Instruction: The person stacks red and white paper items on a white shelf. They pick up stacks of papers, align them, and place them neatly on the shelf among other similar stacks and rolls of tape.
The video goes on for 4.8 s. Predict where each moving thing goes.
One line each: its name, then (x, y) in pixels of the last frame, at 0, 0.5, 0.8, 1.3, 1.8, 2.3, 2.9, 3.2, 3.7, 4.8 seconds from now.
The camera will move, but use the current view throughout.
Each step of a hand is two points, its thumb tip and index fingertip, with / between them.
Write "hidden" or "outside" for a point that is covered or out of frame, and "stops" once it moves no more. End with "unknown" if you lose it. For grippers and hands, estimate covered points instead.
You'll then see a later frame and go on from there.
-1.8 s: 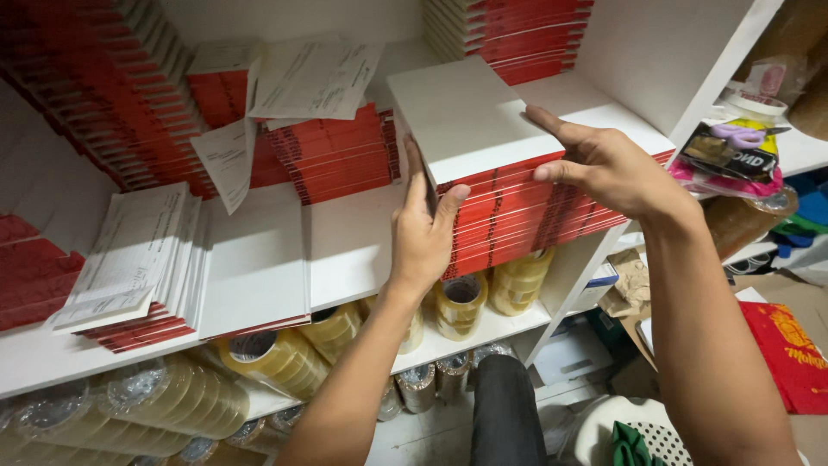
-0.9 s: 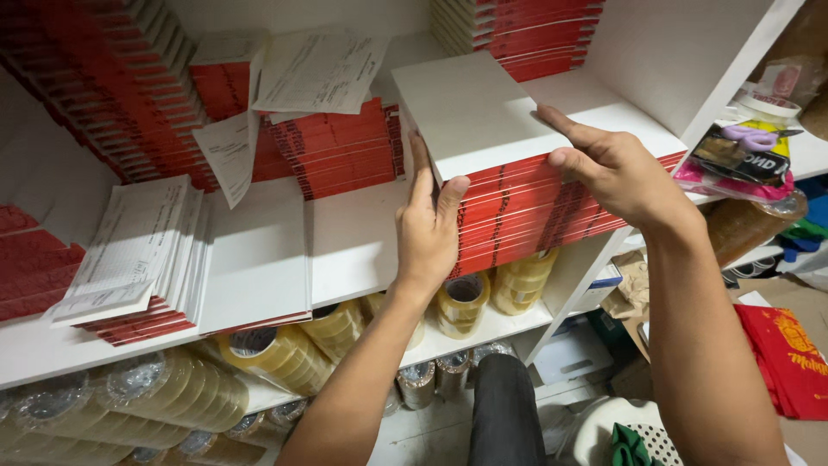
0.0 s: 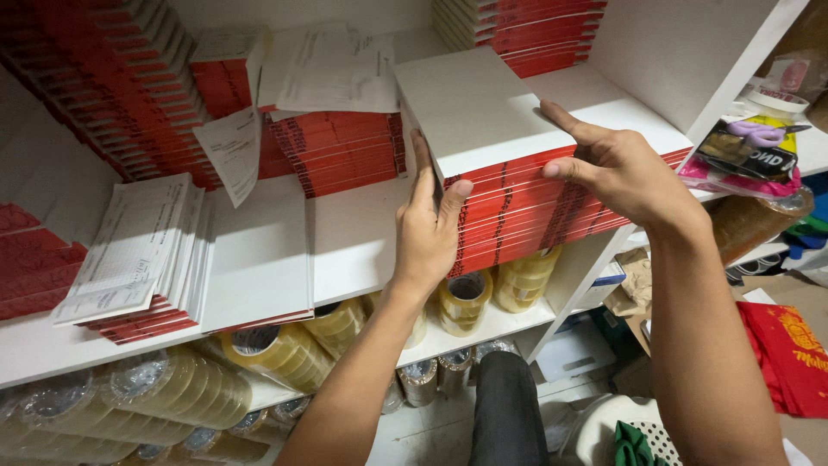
white paper pad with red spine: (257, 254) (257, 254) (257, 254) (257, 254) (257, 254) (261, 266) (263, 303) (290, 314) (378, 167) (468, 98)
left hand: (462, 185)/(416, 136) (429, 177)/(447, 209) (422, 169)/(431, 214) (416, 165)/(427, 133) (330, 316)/(313, 265) (271, 333)/(261, 302) (252, 370)/(232, 350) (225, 352)/(254, 353) (298, 206)/(294, 169) (412, 104)/(400, 128)
right hand: (546, 171)/(542, 105) (556, 145)/(541, 103) (561, 140)/(545, 101) (563, 139)/(548, 101) (628, 185)/(651, 164) (331, 309)/(327, 313) (310, 324)/(313, 303) (341, 333)/(326, 298) (485, 214)/(473, 166) (556, 104)/(546, 85)

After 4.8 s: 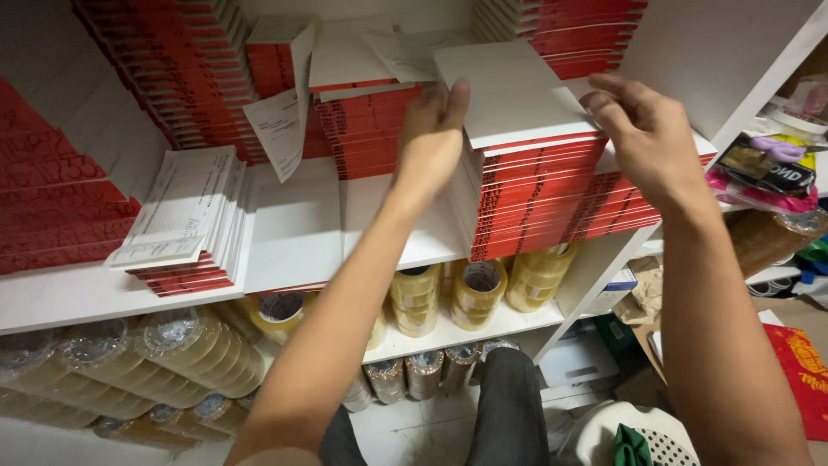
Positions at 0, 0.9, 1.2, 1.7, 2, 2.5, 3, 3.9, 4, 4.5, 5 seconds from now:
white paper pad with red spine: (295, 230) (295, 230) (295, 230) (295, 230) (295, 230) (290, 246) (317, 276) (528, 93) stops
left hand: (460, 93)/(444, 116) (490, 162)/(470, 124) (491, 160)/(470, 124) (465, 192)/(443, 149) (333, 303)/(323, 253) (310, 304)/(311, 281) (277, 312)/(313, 320) (469, 70)/(466, 80) (464, 72)/(465, 85) (495, 157)/(471, 127) (492, 161)/(476, 135)
right hand: (596, 100)/(585, 84) (598, 140)/(592, 113) (598, 141)/(593, 113) (628, 139)/(627, 114) (523, 244)/(520, 224) (357, 272)/(357, 284) (388, 283)/(375, 268) (608, 104)/(603, 92) (606, 104)/(597, 94) (603, 138)/(603, 108) (605, 134)/(613, 112)

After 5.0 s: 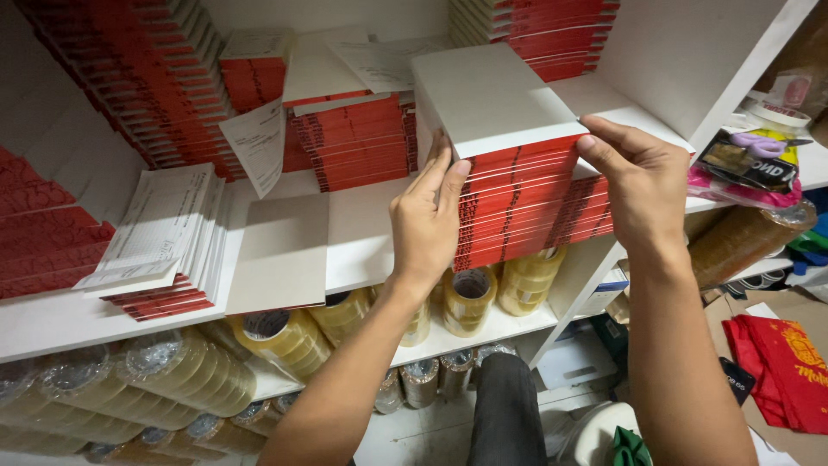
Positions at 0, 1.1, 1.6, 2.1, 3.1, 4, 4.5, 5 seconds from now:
white paper pad with red spine: (494, 98) (494, 99) (491, 98) (490, 98) (482, 117) stops
red-spined pad with gray cardboard back: (279, 252) (279, 252) (279, 252) (279, 252) (290, 246) (328, 251) (443, 124) (516, 81)
left hand: (465, 171)/(450, 145) (473, 195)/(443, 152) (471, 192)/(449, 156) (471, 192)/(451, 157) (304, 332)/(303, 275) (253, 316)/(278, 313) (344, 134)/(350, 121) (448, 60)/(424, 108)
right hand: (580, 139)/(587, 117) (582, 143)/(588, 122) (579, 143)/(588, 122) (581, 144)/(589, 124) (409, 300)/(394, 288) (353, 294)/(342, 258) (531, 183)/(527, 139) (587, 130)/(599, 98)

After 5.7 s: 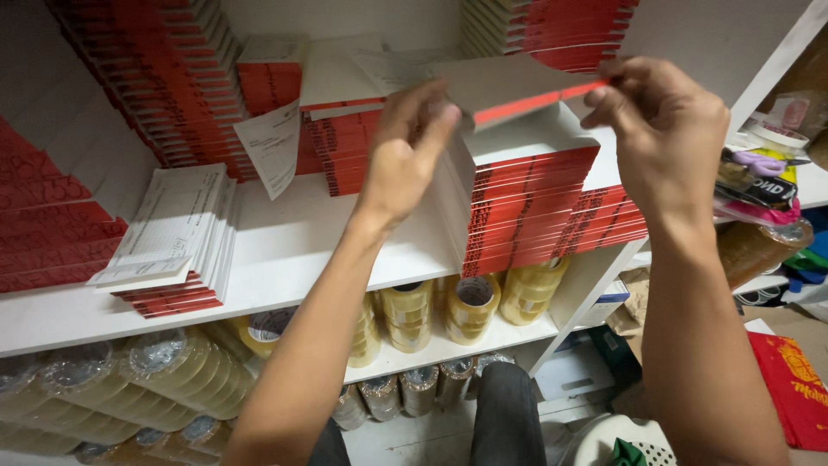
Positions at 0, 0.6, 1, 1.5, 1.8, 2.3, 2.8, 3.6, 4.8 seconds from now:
red-spined pad with gray cardboard back: (515, 88) (536, 83) (522, 97) (514, 103) (512, 105) (505, 105) (503, 104) (583, 57) (516, 109)
left hand: (452, 112)/(445, 83) (446, 95)/(471, 66) (442, 92)/(459, 73) (438, 92)/(457, 75) (429, 99)/(451, 75) (440, 144)/(438, 143) (477, 155)/(475, 126) (468, 104)/(472, 91) (454, 116)/(463, 81)
right hand: (593, 90)/(599, 77) (623, 82)/(639, 73) (612, 126)/(606, 121) (588, 146)/(589, 135) (584, 153)/(588, 122) (591, 155)/(589, 132) (587, 140)/(587, 127) (648, 37)/(668, 45) (592, 134)/(596, 176)

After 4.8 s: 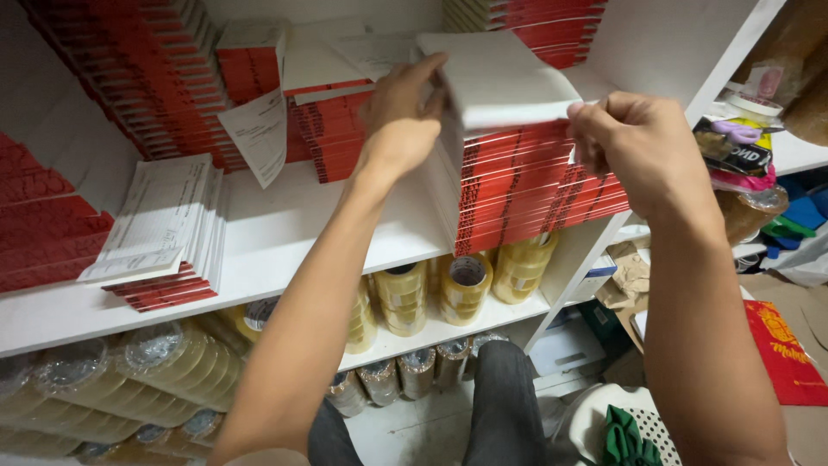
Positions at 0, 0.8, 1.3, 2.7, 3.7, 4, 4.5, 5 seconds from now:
left hand: (437, 92)/(445, 56) (475, 143)/(455, 100) (474, 144)/(458, 97) (478, 142)/(448, 103) (484, 139)/(446, 103) (487, 145)/(449, 107) (485, 145)/(448, 106) (492, 135)/(449, 101)
right hand: (573, 102)/(578, 143) (581, 108)/(586, 83) (576, 111)/(577, 91) (576, 109)/(568, 100) (583, 112)/(564, 125) (592, 102)/(579, 109) (585, 103)/(586, 152) (588, 106)/(567, 128)

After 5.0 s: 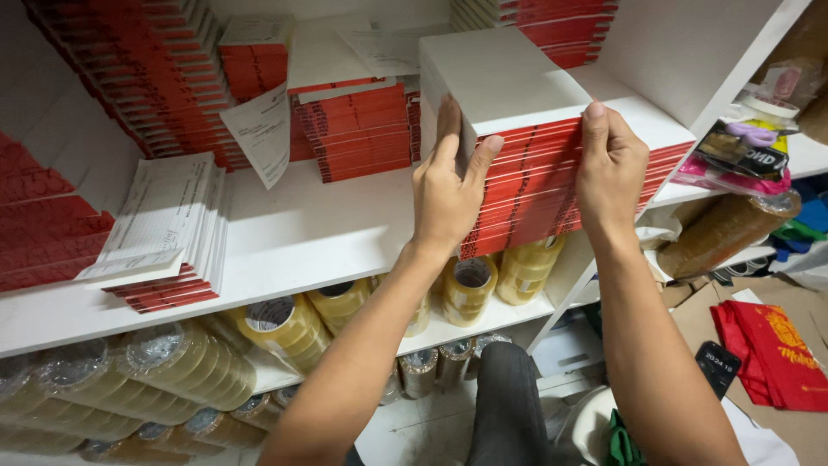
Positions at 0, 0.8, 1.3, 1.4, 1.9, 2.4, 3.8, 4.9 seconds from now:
small stack of printed receipt pads: (160, 229) (160, 229) (160, 229) (160, 229) (160, 229) (160, 229) (130, 251) (149, 253)
left hand: (501, 139)/(457, 102) (448, 116)/(443, 67) (437, 87)/(449, 63) (444, 93)/(448, 63) (464, 130)/(454, 75) (482, 146)/(451, 87) (170, 202)/(161, 190) (73, 263)/(124, 262)
right hand: (600, 108)/(577, 131) (599, 84)/(580, 62) (598, 85)/(559, 79) (599, 88)/(562, 78) (608, 94)/(570, 82) (608, 100)/(596, 151) unknown

